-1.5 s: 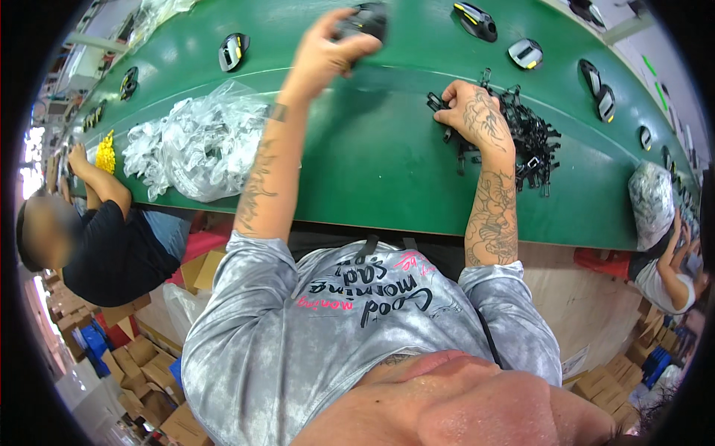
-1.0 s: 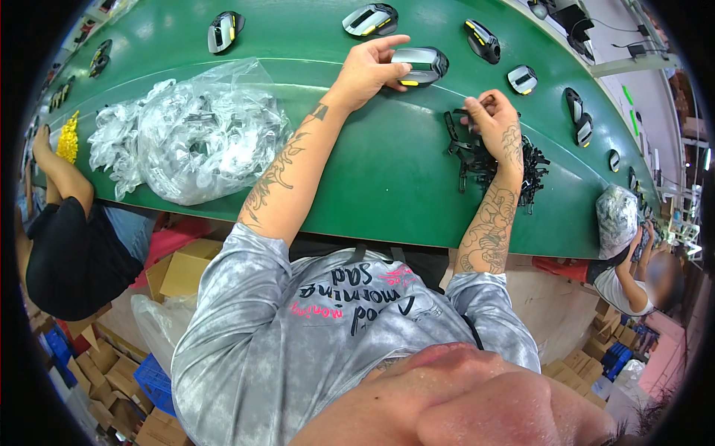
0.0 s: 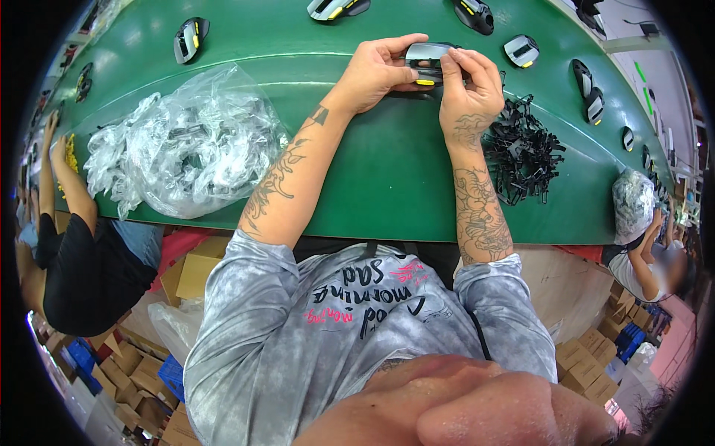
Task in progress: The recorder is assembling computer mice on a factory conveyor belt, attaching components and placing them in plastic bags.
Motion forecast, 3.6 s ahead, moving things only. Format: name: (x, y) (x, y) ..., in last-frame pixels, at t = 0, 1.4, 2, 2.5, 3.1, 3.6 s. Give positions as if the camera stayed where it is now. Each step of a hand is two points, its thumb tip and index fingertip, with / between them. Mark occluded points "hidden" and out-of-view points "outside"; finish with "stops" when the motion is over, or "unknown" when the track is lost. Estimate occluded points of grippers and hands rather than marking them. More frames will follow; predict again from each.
grey and black mouse shell with yellow buttons: (432, 64) (454, 83) outside stops
grey and black mouse shell with yellow buttons: (338, 7) (338, 7) outside (413, 56) (442, 76) (434, 69)
small black plastic clip: hidden hidden (441, 103) (460, 64) (436, 80) (434, 73)
left hand: (415, 72)/(425, 42) (423, 92)/(432, 50) (294, 13)/(254, 4) (402, 75)/(399, 30) (423, 85)/(432, 54) (421, 69)/(423, 46)
right hand: (445, 57)/(450, 53) (455, 60)/(467, 48) (445, 108)/(453, 93) (461, 63)/(454, 59) (438, 81)/(467, 60) (446, 72)/(493, 48)

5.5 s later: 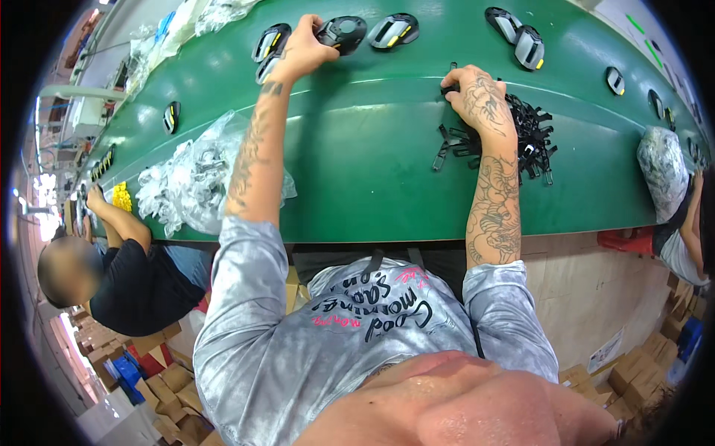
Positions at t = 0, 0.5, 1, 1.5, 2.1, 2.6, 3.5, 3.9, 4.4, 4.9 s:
grey and black mouse shell with yellow buttons: (341, 35) (349, 82) (349, 82) (351, 79) (350, 83) (352, 93) (228, 81) stops
grey and black mouse shell with yellow buttons: (393, 31) (393, 31) (393, 31) (393, 31) (393, 31) (393, 31) (338, 37) (364, 70) (372, 74) (370, 72)
small black plastic clip: (450, 87) (429, 57) (379, 74) (381, 77) (377, 85) (378, 98) hidden hidden hidden hidden
small black plastic clip: hidden hidden hidden hidden hidden hidden (406, 103) (379, 86) (375, 129) (367, 117)
left hand: (334, 52)/(322, 24) (359, 104)/(359, 64) (371, 97)/(368, 59) (371, 91)/(370, 59) (362, 86)/(369, 64) (373, 113)/(366, 72) (342, 51)/(311, 40) (361, 89)/(352, 53) (365, 86)/(361, 59) (340, 77)/(355, 55)
right hand: (455, 94)/(448, 84) (426, 62)/(422, 56) (383, 74)/(385, 70) (388, 70)/(396, 76) (370, 84)/(396, 55) (387, 71)/(395, 65) (418, 104)/(416, 96) (391, 77)/(389, 76) (392, 100)/(388, 93) (385, 126)/(381, 119)

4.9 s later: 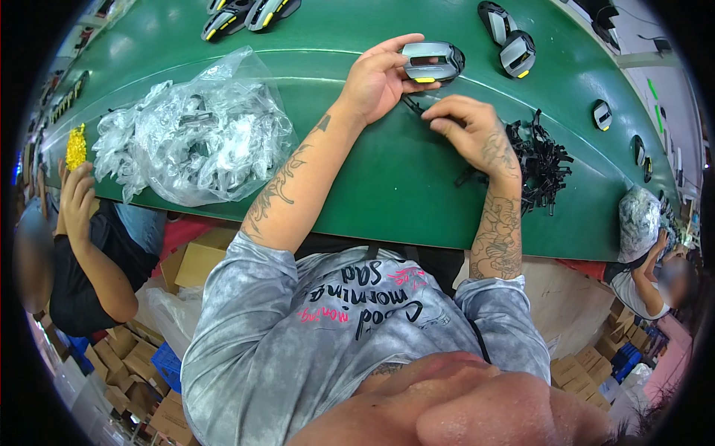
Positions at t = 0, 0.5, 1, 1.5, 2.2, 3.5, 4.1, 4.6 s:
grey and black mouse shell with yellow buttons: (432, 62) (445, 74) (449, 79) (447, 75) (320, 22) stops
grey and black mouse shell with yellow buttons: (516, 55) (516, 55) (516, 55) (516, 55) (516, 55) (451, 97) (437, 70) (447, 79)
small black plastic clip: (420, 109) (450, 74) (446, 80) (447, 76) hidden hidden hidden hidden
small black plastic clip: hidden hidden hidden hidden hidden (534, 96) (521, 91) (509, 84)
left hand: (404, 55)/(425, 39) (420, 66)/(438, 52) (430, 76)/(438, 57) (430, 78)/(436, 53) (422, 20)/outside (435, 120)/(441, 62) (416, 79)/(420, 48) (431, 89)/(436, 55)
right hand: (434, 125)/(431, 116) (471, 73)/(467, 73) (447, 78)/(476, 67) (458, 82)/(477, 61) (548, 94)/(557, 91) (531, 102)/(528, 100) (520, 95)/(513, 90) (505, 91)/(505, 81)

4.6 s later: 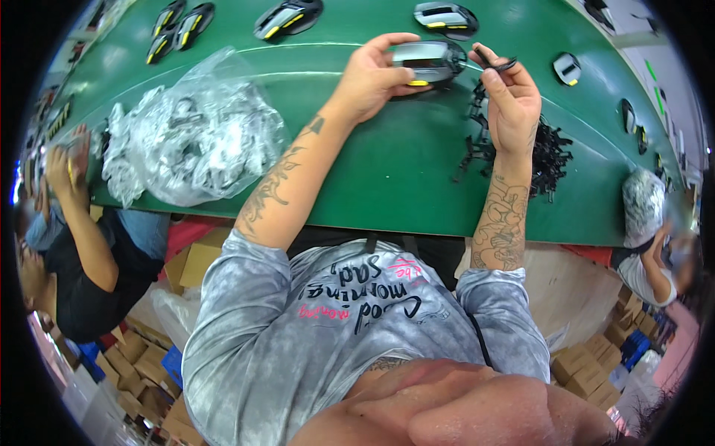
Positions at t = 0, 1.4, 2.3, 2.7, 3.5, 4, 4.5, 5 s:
grey and black mouse shell with yellow buttons: (428, 62) (437, 73) (430, 69) (426, 68) (430, 70) (465, 103) (466, 112) (334, 44)
small black plastic clip: (494, 62) (437, 78) (431, 75) (433, 76) (421, 66) (434, 86) (430, 95) hidden
left hand: (414, 74)/(417, 41) (422, 90)/(434, 52) (424, 74)/(427, 48) (424, 74)/(426, 47) (417, 87)/(416, 37) (413, 94)/(429, 58) (407, 98)/(429, 62) (295, 8)/outside
right hand: (490, 70)/(489, 60) (440, 73)/(457, 72) (443, 70)/(458, 58) (442, 72)/(460, 70) (435, 76)/(456, 44) (446, 81)/(466, 63) (452, 70)/(465, 50) (474, 91)/(476, 69)

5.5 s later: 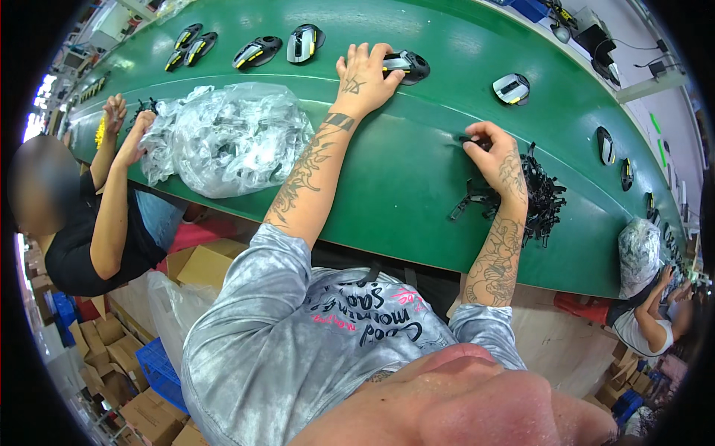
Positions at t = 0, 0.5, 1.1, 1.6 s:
grey and black mouse shell with yellow buttons: (402, 68) (444, 110) (451, 107) (459, 103)
small black plastic clip: (474, 139) (524, 114) (464, 108) (453, 102)
left hand: (397, 71)/(386, 46) (449, 125)/(448, 85) (444, 123)/(451, 95) (450, 130)/(460, 92)
right hand: (470, 146)/(469, 137) (523, 123)/(524, 108) (476, 106)/(472, 97) (464, 109)/(470, 108)

